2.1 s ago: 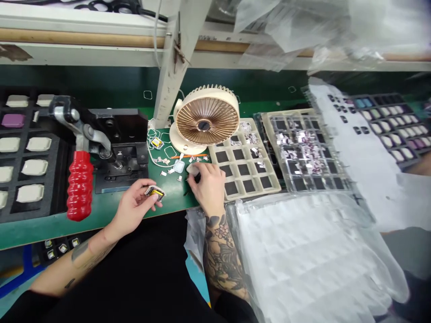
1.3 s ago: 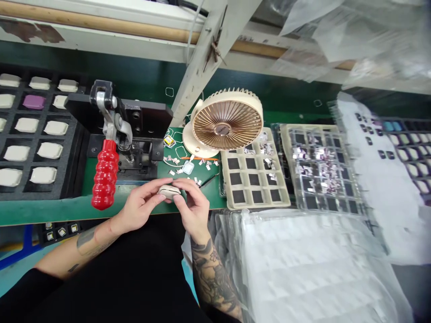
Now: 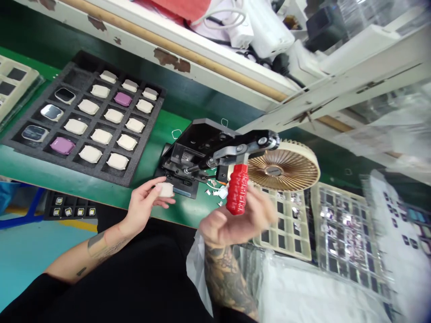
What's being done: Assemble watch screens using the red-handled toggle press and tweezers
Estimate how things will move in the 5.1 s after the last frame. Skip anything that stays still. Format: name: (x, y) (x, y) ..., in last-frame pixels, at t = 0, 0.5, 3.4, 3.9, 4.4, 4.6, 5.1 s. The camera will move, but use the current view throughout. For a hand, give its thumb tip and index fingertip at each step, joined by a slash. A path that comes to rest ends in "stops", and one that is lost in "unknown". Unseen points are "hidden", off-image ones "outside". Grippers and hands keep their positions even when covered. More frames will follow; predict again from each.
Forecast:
red toggle press handle: (237, 188) (390, 116) (238, 192) stops
black tweezers: (239, 214) (239, 214) (239, 214) (239, 214) (243, 218) (231, 216) (226, 221)
watch body with yellow-edged battery: (65, 95) (65, 95) hidden hidden (164, 195) (185, 193) (186, 200)
left hand: (163, 185)/(166, 178) (171, 203)/(166, 191) unknown
right hand: (208, 203)/(211, 187) (263, 215)/(265, 164) (213, 208)/(221, 195) (239, 217)/(235, 208) (237, 215)/(242, 209) (216, 207)/(214, 202) (204, 209)/(205, 205)

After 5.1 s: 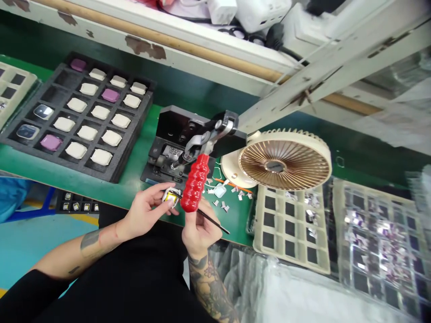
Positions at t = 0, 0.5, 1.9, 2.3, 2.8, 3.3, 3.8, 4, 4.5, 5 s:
black tweezers: (210, 219) (212, 218) (294, 236) (258, 191) (239, 218) stops
watch body with yellow-edged battery: (172, 196) (171, 196) (180, 198) (180, 202) (190, 214) (189, 211) (187, 208) (200, 222) (195, 218) (199, 225)
small silver component: hidden hidden hidden hidden hidden (322, 218) (322, 228) (270, 247) (208, 223) hidden
left hand: (174, 202)/(176, 185) (176, 204)/(177, 186) (182, 199)/(180, 186) (180, 207)/(181, 200) (191, 218)/(193, 210) (191, 214)/(192, 199) (191, 212)/(191, 208) (202, 228)/(201, 225) (197, 216)/(201, 212) (201, 223)/(205, 224)
right hand: (188, 206)/(187, 201) (191, 207)/(190, 202) (271, 225)/(266, 229) (258, 186)/(260, 174) (242, 232)/(248, 219) (333, 222)/(325, 217) (339, 225)/(329, 223) (282, 248)/(273, 246) (216, 222)/(207, 225) (209, 227)/(207, 225)

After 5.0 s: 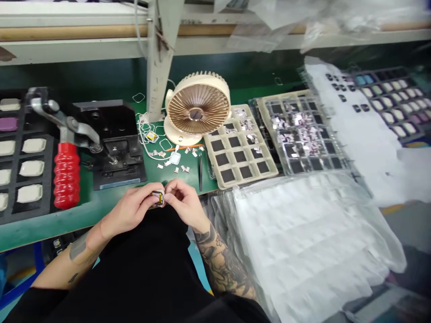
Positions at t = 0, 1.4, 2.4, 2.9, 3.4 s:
watch body with yellow-edged battery: (158, 198) (158, 181) (121, 194) (112, 190) (104, 201)
white watch back cover: hidden outside (120, 191) (111, 189) (104, 199)
left hand: (157, 196)/(164, 195) (164, 185)/(160, 171) (115, 197)/(119, 190) (109, 191)/(114, 178) (106, 207)/(105, 196)
right hand: (162, 196)/(167, 195) outside (126, 192)/(123, 186) (125, 186)/(133, 160) unknown

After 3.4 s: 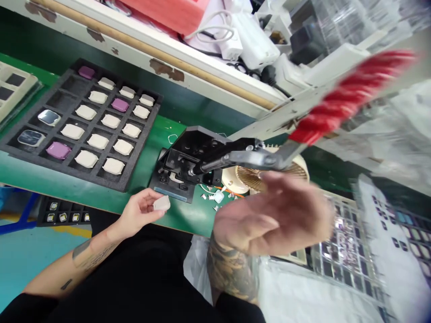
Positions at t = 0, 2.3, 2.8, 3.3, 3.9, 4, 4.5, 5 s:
red toggle press handle: hidden (225, 177) (213, 195) stops
black tweezers: (238, 221) (238, 221) (238, 221) (235, 225) (219, 226) (218, 226) (236, 226) (236, 217)
watch body with yellow-edged battery: hidden (67, 85) hidden hidden (89, 92) stops
white watch back cover: hidden (67, 83) hidden hidden (89, 92) stops
watch body with yellow-edged battery: (48, 117) hidden hidden (139, 188) (180, 203) (180, 203) (187, 207) (193, 214)
left hand: (165, 213)/(161, 201) (63, 71)/(69, 88) unknown

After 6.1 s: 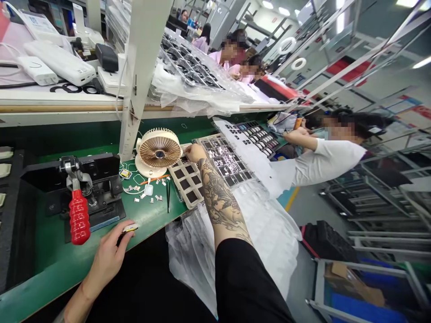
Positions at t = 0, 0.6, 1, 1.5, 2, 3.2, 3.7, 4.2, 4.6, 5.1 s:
black tweezers: (168, 196) (168, 196) (168, 196) (168, 196) hidden hidden hidden (169, 202) (153, 215) (148, 214)
watch body with yellow-edged battery: (130, 229) (128, 225) (125, 224) (128, 224) (171, 193) hidden hidden hidden (173, 201) (173, 201)
watch body with yellow-edged battery: outside outside outside outside outside outside outside (56, 241) (118, 217) (119, 221)
small silver component: hidden (193, 160) (128, 219) hidden hidden hidden hidden hidden hidden hidden
left hand: (131, 231)/(134, 223) (129, 227)/(132, 219) (127, 227)/(128, 219) (131, 223)/(134, 222) (137, 229)/(139, 219) outside unknown
right hand: (183, 152)/(186, 150) (196, 163)/(192, 160) (131, 217)/(127, 218) (134, 230)/(129, 219) (172, 199)/(175, 188) unknown

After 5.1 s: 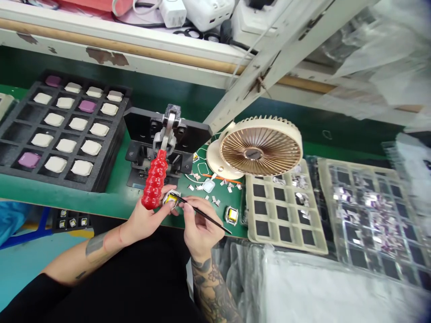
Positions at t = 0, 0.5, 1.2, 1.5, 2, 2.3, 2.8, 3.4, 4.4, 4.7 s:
black tweezers: (202, 214) (199, 212) (295, 296) outside (205, 215) (189, 196) (194, 199) stops
watch body with yellow-edged battery: (171, 199) (170, 197) (186, 198) (188, 209) (179, 208) (177, 207) (183, 211) (184, 212) (200, 210) (199, 215)
small silver component: hidden hidden hidden hidden hidden hidden hidden (320, 197) (200, 207) hidden
left hand: (174, 204)/(176, 188) (173, 201)/(175, 186) (186, 198)/(185, 187) (184, 210)/(186, 203) (177, 209)/(179, 203) (174, 209)/(175, 200) (178, 212)/(178, 202) (180, 212)/(178, 204) (197, 212)/(194, 215) (198, 212)/(188, 219)
right hand: (186, 206)/(186, 203) (186, 208)/(185, 207) (269, 286)/(263, 282) (423, 208)/(406, 208) (200, 220)/(197, 206) (175, 215)/(182, 199) (331, 211)/(320, 204) (323, 205)/(322, 193) (195, 216)/(198, 206) (188, 221)/(196, 207)

